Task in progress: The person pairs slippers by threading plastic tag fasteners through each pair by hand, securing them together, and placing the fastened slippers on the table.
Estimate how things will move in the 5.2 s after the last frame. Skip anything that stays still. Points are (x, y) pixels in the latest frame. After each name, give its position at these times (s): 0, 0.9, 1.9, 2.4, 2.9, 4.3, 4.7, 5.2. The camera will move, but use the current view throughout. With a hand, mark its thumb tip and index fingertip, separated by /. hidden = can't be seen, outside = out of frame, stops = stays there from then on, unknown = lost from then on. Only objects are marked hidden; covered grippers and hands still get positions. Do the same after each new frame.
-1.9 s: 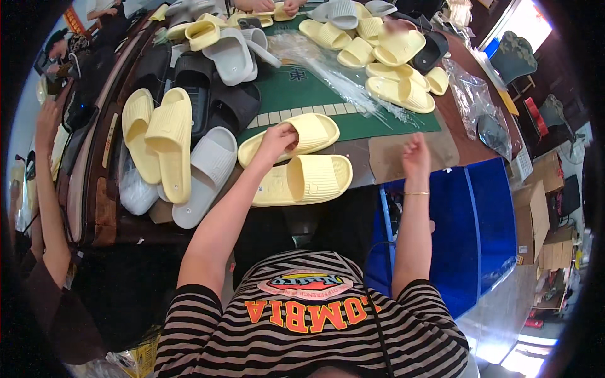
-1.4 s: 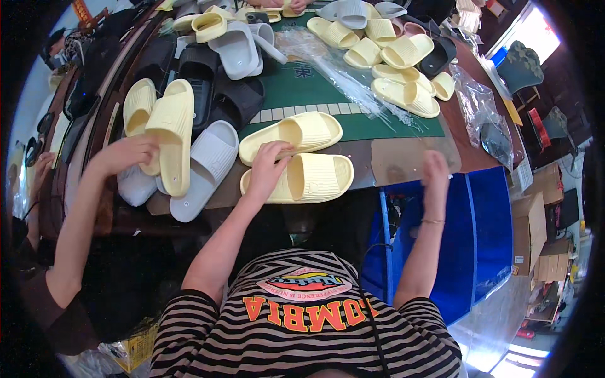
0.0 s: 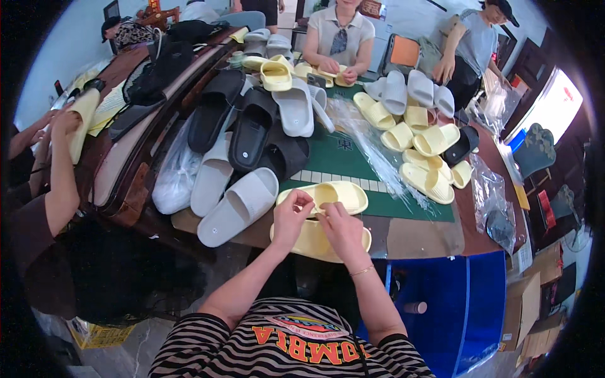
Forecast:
yellow slipper: (324, 198) (322, 203) (191, 151) (194, 143) stops
yellow slipper: (320, 240) (321, 239) (224, 166) stops
yellow slipper: (436, 140) (436, 140) (436, 140) (436, 140) (436, 140) (442, 142) (447, 141) (395, 233)
yellow slipper: (419, 119) (419, 119) (419, 119) (419, 119) (419, 119) (419, 119) (420, 154) (357, 216)
left hand: (311, 204)/(308, 201) (331, 220)/(334, 208) (208, 176)/(192, 162) (251, 212)/(243, 185) (256, 221)/(249, 194) (281, 229)/(281, 221) (283, 227)/(284, 218) (291, 226)/(294, 217)
right hand: (322, 215)/(326, 209) (372, 231)/(372, 230) (375, 235)/(374, 227) (375, 233)/(377, 224) (376, 231)/(376, 226) (447, 133)/(451, 140) (458, 125)/(460, 134) (397, 225)/(403, 226)

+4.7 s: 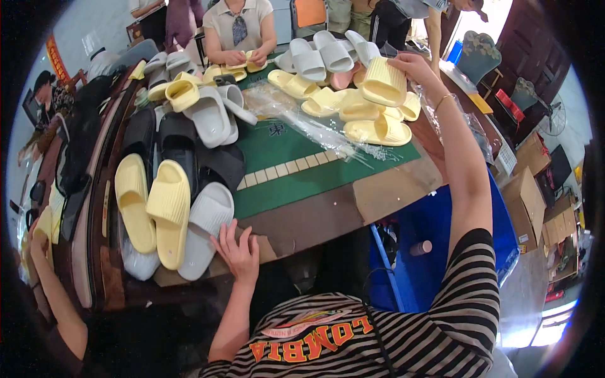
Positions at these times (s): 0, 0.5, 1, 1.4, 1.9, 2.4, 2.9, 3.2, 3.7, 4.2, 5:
yellow slipper: (384, 82) (365, 198) (329, 203) (293, 199) (293, 199) (293, 199) (293, 199) (293, 199) (293, 199) (293, 199) (275, 191)
yellow slipper: (360, 107) (320, 196) (294, 215) (286, 220) (324, 230) (303, 233) (302, 235) (307, 224) (305, 228) (307, 226) (303, 229)
thin plastic tag fastener: hidden hidden hidden hidden hidden hidden hidden (359, 202) (332, 202) (341, 201) hidden
left hand: (253, 237)/(249, 229) (260, 233)/(258, 224) (285, 246)/(275, 227) (277, 210)/(281, 196) (323, 209)/(321, 202) (312, 214)/(305, 206) (312, 236)/(310, 236) (292, 226)/(290, 224) (310, 228)/(307, 221) (297, 219)/(296, 219) (281, 188)/(283, 184)
right hand: (391, 61)/(396, 70) (364, 188)/(371, 185) (334, 197)/(331, 190) (346, 186)/(343, 182) (379, 200)/(374, 197) (344, 214)/(339, 201) (333, 233)/(333, 234) (373, 204)/(372, 203) (335, 207)/(333, 204) (346, 204)/(345, 204) (314, 166)/(316, 173)

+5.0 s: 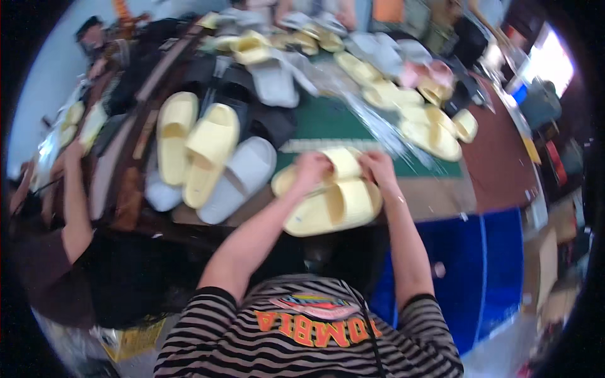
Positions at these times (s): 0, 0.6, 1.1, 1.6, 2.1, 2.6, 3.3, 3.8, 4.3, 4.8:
yellow slipper: (321, 168) (326, 175) (328, 175) (331, 171) (313, 187) (306, 183) (298, 179) stops
thin plastic tag fastener: hidden hidden hidden hidden (367, 173) (352, 162) (346, 155) (355, 164) (352, 156) (349, 140)
left hand: (328, 166)/(330, 164) (344, 161)/(344, 161) (342, 168)/(344, 169) (335, 180)/(335, 173) (330, 196)/(323, 188) (329, 195)/(321, 186) (342, 148)/(339, 148) (312, 138)/(307, 133) (348, 161)/(348, 154) (351, 146)/(351, 141)
right hand: (365, 156)/(365, 164) (364, 162)/(361, 164) (396, 151)/(392, 152) (512, 185)/(510, 180) (373, 177)/(378, 187) (360, 162)/(363, 162) (351, 159)/(352, 157) (362, 169)/(364, 167) (357, 159)/(360, 158) (352, 143)/(353, 142)

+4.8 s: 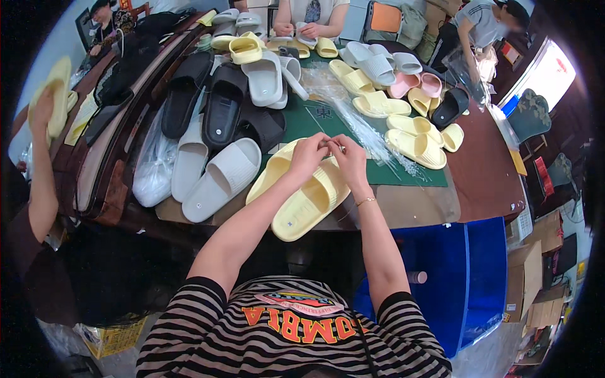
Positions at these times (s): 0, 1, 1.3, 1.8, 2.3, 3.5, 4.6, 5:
yellow slipper: (275, 172) (286, 168) (222, 112) (159, 132) (164, 144) stops
yellow slipper: (311, 201) (316, 197) (267, 147) (192, 155) stops
yellow slipper: (414, 128) (414, 128) (414, 128) (414, 128) (414, 128) (391, 126) (310, 177) (308, 182)
yellow slipper: (416, 148) (416, 148) (416, 148) (416, 148) (416, 146) (440, 126) (330, 210) (333, 205)
left hand: (330, 147)/(330, 142) (311, 177)/(306, 171) (237, 135)/(233, 124) (173, 153)/(163, 144) (234, 219)/(232, 208) (284, 203)/(284, 197) (316, 199)/(319, 179) (329, 229)/(327, 223)
right hand: (331, 144)/(332, 144) (367, 165)/(359, 170) (370, 164)/(361, 172) (359, 166)/(351, 170) (415, 150)/(420, 151) (478, 114)/(478, 125) (362, 194)/(368, 197) (337, 230)/(340, 228)

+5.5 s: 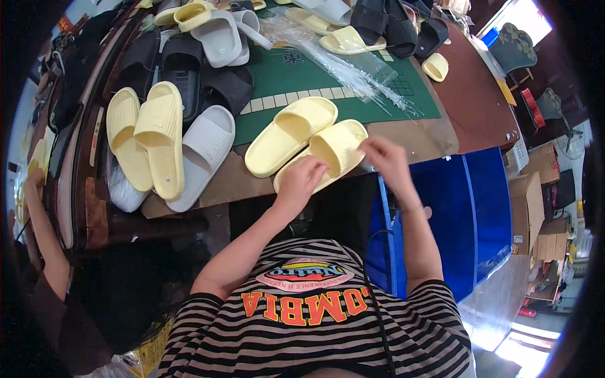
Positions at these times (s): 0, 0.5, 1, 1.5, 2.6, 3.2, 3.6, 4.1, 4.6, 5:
left hand: (323, 168)/(321, 168) (337, 159)/(337, 150) (336, 154)/(337, 146) (258, 142)/(259, 144) (302, 114)/(304, 114) (314, 113)/(311, 115) (316, 117)/(314, 117) (306, 119)/(309, 120) (304, 117)/(308, 116) (300, 114)/(305, 112)
right hand: (367, 149)/(365, 148) (361, 144)/(358, 142) (362, 142)/(360, 140) (404, 127)/(404, 128) (327, 106)/(323, 109) (330, 109)/(324, 110) (334, 101)/(336, 106) (443, 89)/(441, 95) (452, 94)/(445, 92) (333, 96)/(334, 93)

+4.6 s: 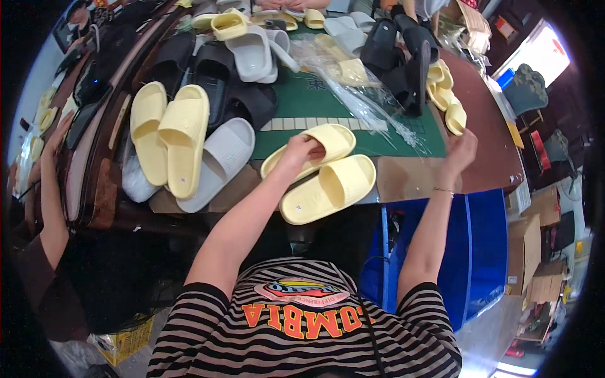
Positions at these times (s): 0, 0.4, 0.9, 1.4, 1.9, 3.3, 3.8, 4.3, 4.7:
yellow slipper: (309, 151) (305, 143) (305, 155) (297, 156) stops
left hand: (318, 139)/(321, 138) (314, 136)/(319, 134) (291, 151)/(296, 149) (268, 209)/(263, 191) (270, 216)/(272, 196) (270, 218)/(273, 196) (271, 217)/(273, 196) (272, 219)/(258, 189) unknown
right hand: (459, 131)/(453, 128) (347, 123)/(349, 119) (490, 144)/(481, 153) unknown

